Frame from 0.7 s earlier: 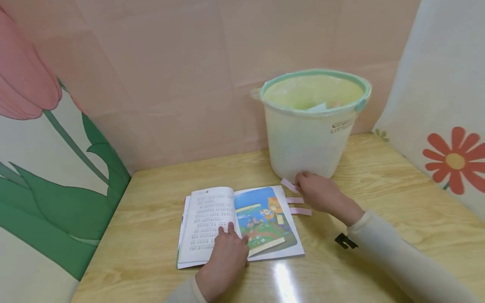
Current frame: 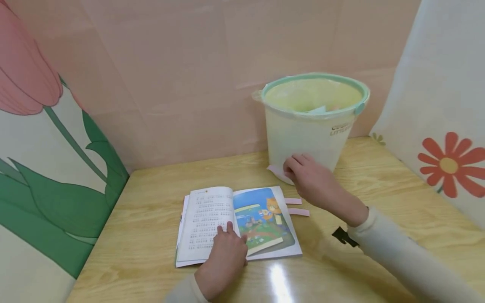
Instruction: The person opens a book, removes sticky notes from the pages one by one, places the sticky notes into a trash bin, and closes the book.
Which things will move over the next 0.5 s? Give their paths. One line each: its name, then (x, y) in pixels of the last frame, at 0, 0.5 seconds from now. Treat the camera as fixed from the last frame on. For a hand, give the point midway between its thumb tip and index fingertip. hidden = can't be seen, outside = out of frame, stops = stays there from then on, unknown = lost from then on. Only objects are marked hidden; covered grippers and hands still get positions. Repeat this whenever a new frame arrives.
pink sticky note strip: (279, 173) (292, 131)
right hand: (300, 173) (314, 133)

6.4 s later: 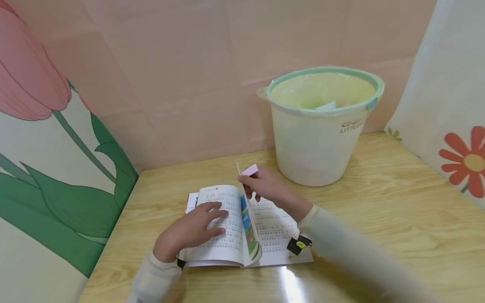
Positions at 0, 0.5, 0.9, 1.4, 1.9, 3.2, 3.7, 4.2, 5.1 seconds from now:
pink sticky note strip: (249, 171) (223, 178) (227, 179) (233, 179) (262, 176) (300, 202) stops
yellow square sticky note: hidden hidden hidden hidden (266, 238) (274, 245) stops
left hand: (238, 221) (228, 200) (226, 202) (231, 211) (230, 225) (245, 224) (260, 231) (267, 246) (269, 244)
right hand: (253, 184) (230, 191) (234, 190) (241, 191) (269, 185) (295, 245) (291, 247) (285, 246) (283, 246)

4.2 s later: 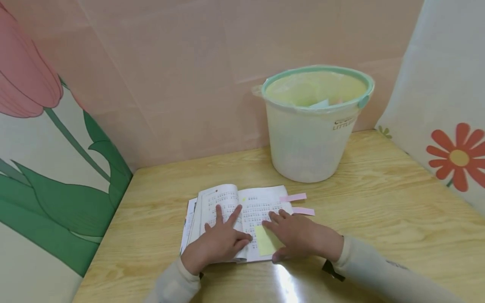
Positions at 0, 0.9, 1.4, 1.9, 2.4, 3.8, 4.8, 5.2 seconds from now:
yellow square sticky note: (268, 240) (266, 241) (260, 230) (262, 231) (263, 230) (271, 222) (281, 212) (284, 208)
right hand: (280, 241) (277, 240) (278, 232) (282, 231) (284, 230) (293, 220) (303, 207) (305, 204)

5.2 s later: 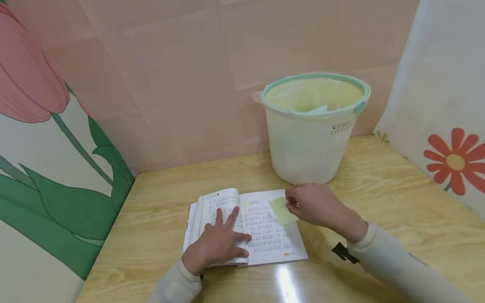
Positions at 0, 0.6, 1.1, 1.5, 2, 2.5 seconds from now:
yellow square sticky note: (283, 210) (285, 205) (282, 206) (279, 204) (280, 176) (285, 146)
right hand: (303, 207) (304, 205) (302, 205) (299, 203) (301, 177) (311, 146)

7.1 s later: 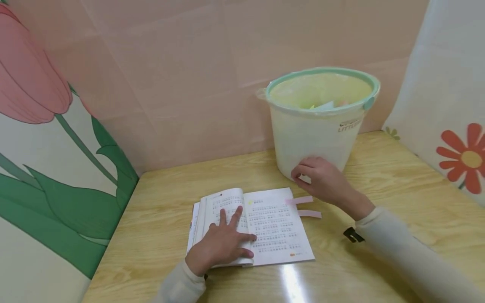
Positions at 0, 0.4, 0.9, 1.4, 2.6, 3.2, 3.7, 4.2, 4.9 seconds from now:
pink sticky note strip: (300, 200) (300, 200) (294, 201) (293, 201) (292, 203) (290, 206) (289, 207) (289, 201) (290, 190)
right hand: (307, 181) (304, 199) (307, 202) (311, 199) (310, 208) (308, 213) (308, 214) (310, 206) (309, 192)

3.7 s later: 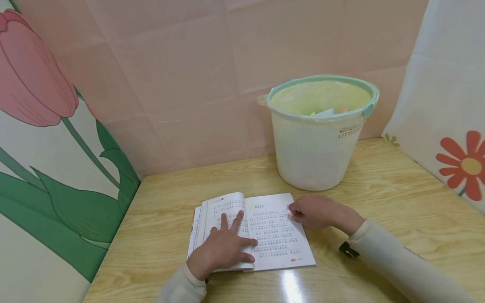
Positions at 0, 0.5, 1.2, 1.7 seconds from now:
pink sticky note strip: (290, 210) (290, 205) (291, 193) (300, 154)
right hand: (308, 218) (311, 210) (310, 196) (315, 158)

